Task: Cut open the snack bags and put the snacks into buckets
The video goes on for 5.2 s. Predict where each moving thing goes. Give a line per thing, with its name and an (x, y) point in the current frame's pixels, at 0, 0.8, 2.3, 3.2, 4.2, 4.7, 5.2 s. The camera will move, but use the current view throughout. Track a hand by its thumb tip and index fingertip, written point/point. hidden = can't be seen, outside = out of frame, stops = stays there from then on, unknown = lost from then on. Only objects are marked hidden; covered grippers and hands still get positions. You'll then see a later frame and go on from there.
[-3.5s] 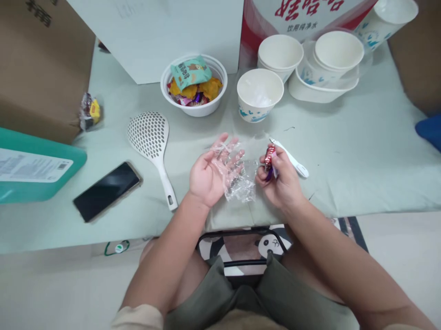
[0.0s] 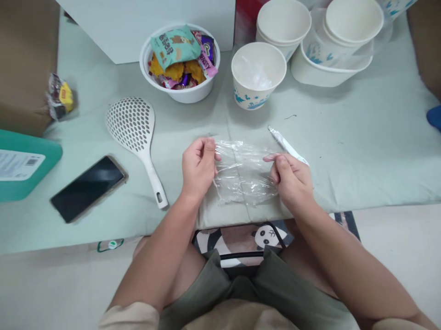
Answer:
clear plastic wrapper: (244, 172) (250, 154) (232, 168) (238, 230) (245, 176) (242, 174) (238, 173)
left hand: (215, 135)/(215, 150) (242, 156)/(243, 164) (218, 145)/(227, 149) (242, 194)/(252, 159) (220, 155)/(211, 152) (208, 142)/(211, 153) (218, 147)/(210, 152)
right hand: (275, 151)/(264, 164) (302, 138)/(283, 140) (266, 165)/(253, 165) (274, 227)/(266, 236) (284, 151)/(274, 156) (283, 154)/(269, 160) (270, 160)/(266, 158)

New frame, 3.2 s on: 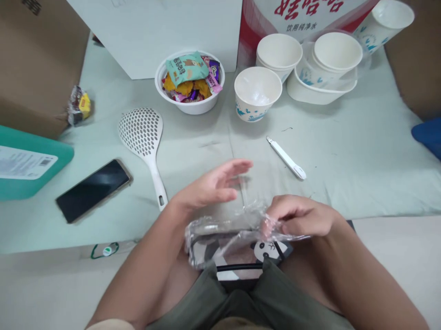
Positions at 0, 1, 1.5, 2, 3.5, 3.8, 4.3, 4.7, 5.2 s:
clear plastic wrapper: (238, 231) (245, 181) (243, 179) (239, 179) (245, 173) (247, 183) (241, 174) (243, 177) (237, 176)
left hand: (242, 196)/(252, 166) (223, 160)/(214, 158) (212, 149)/(214, 159) (221, 153)/(213, 159) (214, 160)/(214, 154) (208, 168)/(208, 166) (216, 169)/(208, 155) (208, 170)/(202, 167) (208, 171)/(200, 163)
right hand: (272, 228)/(264, 238) (281, 158)/(272, 164) (280, 161)/(268, 168) (269, 166)/(265, 165) (279, 156)/(276, 155) (283, 167)/(284, 165) (272, 172)/(279, 170) (272, 168)/(279, 168) (269, 171)/(269, 168)

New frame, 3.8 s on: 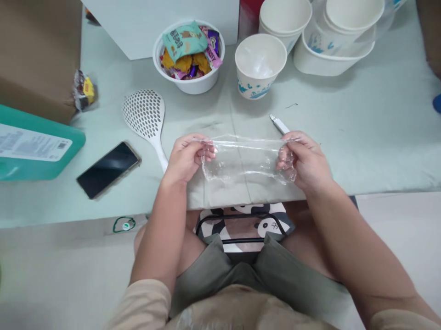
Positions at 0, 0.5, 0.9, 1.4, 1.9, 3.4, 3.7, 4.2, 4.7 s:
clear plastic wrapper: (247, 159) (241, 152) (243, 154) (238, 153) (240, 155) (245, 169) (232, 166) (230, 166) (228, 132)
left hand: (209, 146)/(209, 144) (216, 147)/(208, 134) (209, 148)/(203, 146) (209, 149)/(201, 142) (212, 151)/(209, 147) (216, 159)/(215, 155) (223, 162)/(223, 153) (223, 166)/(219, 163) (229, 144)/(225, 142)
right hand: (282, 141)/(284, 140) (272, 149)/(279, 147) (272, 144)/(279, 144) (269, 148)/(269, 145) (267, 150)/(273, 149) (274, 152)/(268, 147) (240, 183)/(235, 182) (242, 176)/(237, 176) (242, 162)/(247, 169)

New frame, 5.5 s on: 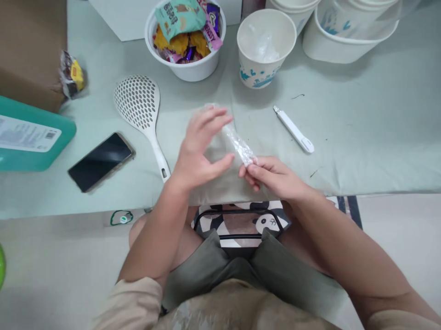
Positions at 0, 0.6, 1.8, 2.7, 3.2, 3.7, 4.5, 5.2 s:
clear plastic wrapper: (236, 142) (246, 150) (250, 156) (241, 151) (268, 130) hidden hidden hidden
blue-patterned paper cup with plastic scraps: (265, 48) (265, 48) (265, 48) (265, 48) (265, 48) (261, 49) (386, 88) outside
left hand: (233, 154)/(232, 128) (242, 164)/(244, 157) (247, 165)/(254, 136) (252, 150)/(252, 147) (249, 131)/(249, 129) (242, 136)/(244, 141) (271, 136)/(269, 141) outside
right hand: (243, 166)/(240, 179) (256, 146)/(248, 136) (245, 156)/(251, 172) (247, 156)/(239, 149) (264, 131)/(261, 130) (264, 68)/(273, 43) (370, 116)/(378, 113) (410, 68)/(432, 55)

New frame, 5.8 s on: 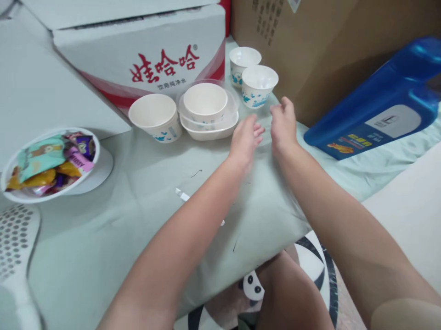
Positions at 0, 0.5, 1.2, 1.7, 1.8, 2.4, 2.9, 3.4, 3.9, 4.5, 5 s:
bunch of purple, pink and red wrapped candies: (81, 154) (81, 154) (122, 165) (254, 183) (281, 179) (296, 113) (279, 85) (267, 73) stops
white plastic bowl of snacks: (54, 165) (54, 165) (99, 181) (222, 184) (250, 178) (272, 111) (258, 87) (248, 79) stops
empty blue-patterned paper cup: (155, 115) (155, 115) (155, 115) (155, 115) (155, 115) (155, 115) (155, 115) (155, 115) (153, 122) (158, 122) (154, 126)
left hand: (253, 115)/(259, 119) (58, 233)/(58, 221) (4, 230)/(30, 223) (180, 206)/(190, 199) (220, 187)/(224, 184) (253, 116)/(268, 115) (247, 114)/(255, 113) (227, 160)/(223, 158) (106, 241)/(101, 241) (77, 259)/(93, 258) (65, 259)/(88, 259)
right hand: (269, 112)/(272, 98) (81, 217)/(77, 194) (132, 201)/(135, 191) (244, 207)/(249, 203) (264, 201)/(269, 198) (263, 134)/(273, 126) (259, 106)/(263, 97) unknown

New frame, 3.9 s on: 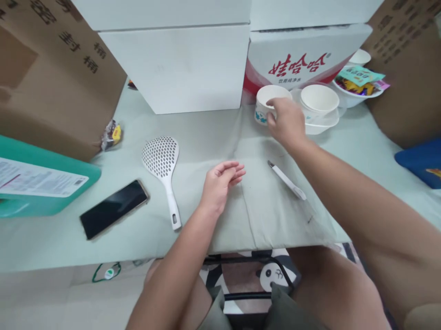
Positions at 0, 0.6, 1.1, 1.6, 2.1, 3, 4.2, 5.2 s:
empty blue-patterned paper cup: (271, 101) (269, 103) (267, 105) (265, 99) (311, 116) (303, 141) stops
empty blue-patterned paper cup: (318, 102) (318, 102) (318, 102) (318, 102) hidden hidden (267, 97) (284, 98)
clear plastic container: (318, 113) (318, 113) (318, 113) (318, 113) (318, 113) (318, 113) (318, 113) (247, 61)
left hand: (237, 167)/(238, 166) (233, 168)/(236, 173) (227, 166)/(233, 172) (224, 161)/(239, 160) (227, 161)/(239, 165) unknown
right hand: (270, 117)/(264, 112) (271, 113)/(273, 116) (272, 117)/(273, 116) (272, 110)/(270, 113) (317, 133)/(304, 130) (329, 149)/(330, 136) (319, 150)/(320, 138) (320, 152)/(328, 135)

